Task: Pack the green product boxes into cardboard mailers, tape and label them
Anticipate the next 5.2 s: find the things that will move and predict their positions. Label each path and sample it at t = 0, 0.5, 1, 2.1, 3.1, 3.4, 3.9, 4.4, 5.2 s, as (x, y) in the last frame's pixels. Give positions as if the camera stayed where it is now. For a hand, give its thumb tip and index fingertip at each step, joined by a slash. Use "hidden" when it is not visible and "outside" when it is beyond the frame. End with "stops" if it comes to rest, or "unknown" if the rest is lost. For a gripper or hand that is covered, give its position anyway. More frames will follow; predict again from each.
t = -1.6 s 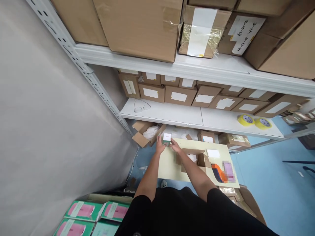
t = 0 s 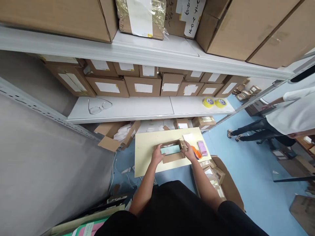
small brown cardboard mailer: (171, 151) (172, 149) (183, 153) outside outside outside outside outside outside
green product box: (170, 150) (171, 149) (176, 153) outside outside outside outside outside outside
left hand: (164, 154)/(162, 144) (166, 158)/(166, 153) (172, 162)/(174, 161) outside outside outside outside outside outside
right hand: (182, 150)/(183, 140) (180, 152)/(180, 142) (189, 155)/(187, 145) outside outside outside outside outside outside

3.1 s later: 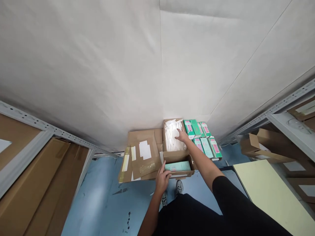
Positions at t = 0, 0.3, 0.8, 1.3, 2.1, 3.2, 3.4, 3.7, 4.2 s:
small brown cardboard mailer: (177, 165) (178, 164) (177, 166) (174, 169) (172, 175) (193, 171) (219, 177) (274, 197) outside
green product box: (178, 167) (178, 166) (177, 167) (175, 169) (172, 176) (193, 174) (218, 180) (270, 200) outside
bunch of white packing strips: hidden hidden hidden hidden (181, 146) (189, 171) (213, 176) (262, 192) (310, 215)
left hand: (169, 174)/(172, 173) (169, 174)/(172, 173) (169, 175)/(173, 174) (167, 179)/(170, 177) (164, 186)/(167, 185) (186, 179)/(188, 178) (207, 182)/(208, 182) (250, 195)/(249, 195) (290, 212)/(290, 214)
right hand: (175, 138)/(177, 129) (175, 136)/(176, 130) (179, 135)/(177, 129) (183, 143)/(180, 138) (181, 148)/(179, 144) (199, 176)/(199, 163) (229, 183)/(231, 170) (289, 213)/(296, 202) outside

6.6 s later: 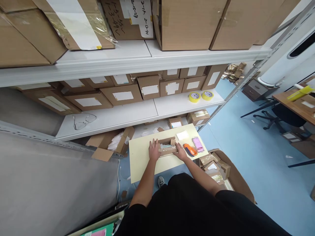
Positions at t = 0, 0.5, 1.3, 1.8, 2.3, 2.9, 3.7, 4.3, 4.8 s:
orange and blue tape dispenser: (190, 150) (191, 150) (186, 150) (167, 142) (172, 145) (169, 143) (179, 146) (176, 146) (174, 146)
left hand: (161, 150)/(157, 139) (160, 155)/(160, 148) (160, 152)/(160, 148) (163, 153)/(161, 148) (161, 141)/(162, 140) (164, 139)/(165, 140) (147, 144)/(148, 146) (153, 149)/(154, 152) (154, 148)/(153, 149)
right hand: (174, 153)/(175, 143) (182, 151)/(184, 143) (187, 152)/(188, 150) (170, 145)/(170, 143) (172, 149)/(171, 147) (169, 149)/(168, 145) (177, 146)/(181, 148) (173, 146)/(178, 146) (171, 146)/(176, 145)

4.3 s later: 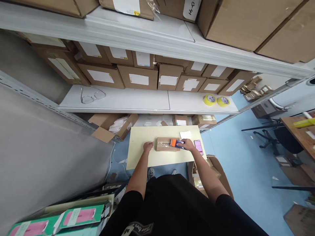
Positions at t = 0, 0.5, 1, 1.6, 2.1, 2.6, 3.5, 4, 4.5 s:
small brown cardboard mailer: (167, 145) (167, 145) (173, 146) (167, 144) (157, 144) (169, 147) (164, 143) (162, 148) (173, 151)
orange and blue tape dispenser: (177, 144) (175, 142) (184, 144) (184, 146) (163, 144) (179, 149) (175, 146) (162, 148) (191, 155)
left hand: (155, 142)/(154, 145) (156, 141)/(154, 141) (166, 142)/(162, 142) (157, 141)/(157, 141) (152, 139)/(150, 139) (168, 142)/(166, 145) (157, 138)/(155, 139) (156, 143)/(154, 143) (165, 146)/(163, 145)
right hand: (177, 144)/(181, 145) (174, 143)/(179, 143) (183, 145)/(188, 143) (182, 146)/(188, 147) (162, 143)/(168, 144) (179, 146)/(182, 150) (176, 145)/(179, 148) (162, 147)/(168, 147) (191, 154)/(195, 154)

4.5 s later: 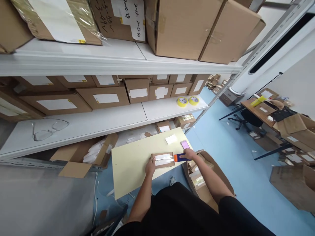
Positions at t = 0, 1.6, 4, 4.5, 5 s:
small brown cardboard mailer: (163, 160) (148, 161) (159, 151) stops
orange and blue tape dispenser: (180, 157) (164, 158) (173, 154) stops
white shipping label: (171, 139) (171, 139) (172, 138) (176, 135) (179, 134)
left hand: (154, 157)/(152, 158) (143, 158)/(142, 158) (169, 139)/(166, 136) (175, 137)/(174, 137) (182, 131)/(177, 134)
right hand: (180, 157)/(184, 156) (163, 157)/(168, 156) (176, 144)/(173, 141) (178, 137)/(177, 136) (190, 131)/(188, 133)

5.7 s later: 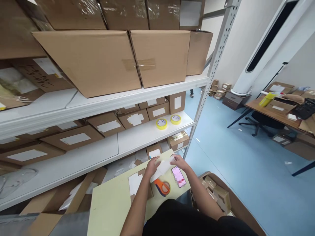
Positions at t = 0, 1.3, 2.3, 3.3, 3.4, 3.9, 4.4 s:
white shipping label: (160, 169) (135, 175) (143, 184) (128, 176) (130, 181) (151, 174) (158, 170)
small white paper slip: (170, 161) (164, 167) (164, 167) (164, 167) (164, 167) hidden hidden
right hand: (169, 163)/(170, 161) (148, 180)/(149, 181) (145, 180)/(146, 182) (128, 184)/(130, 183) (131, 184)/(132, 183) (151, 182)/(151, 179) (158, 181)/(158, 180)

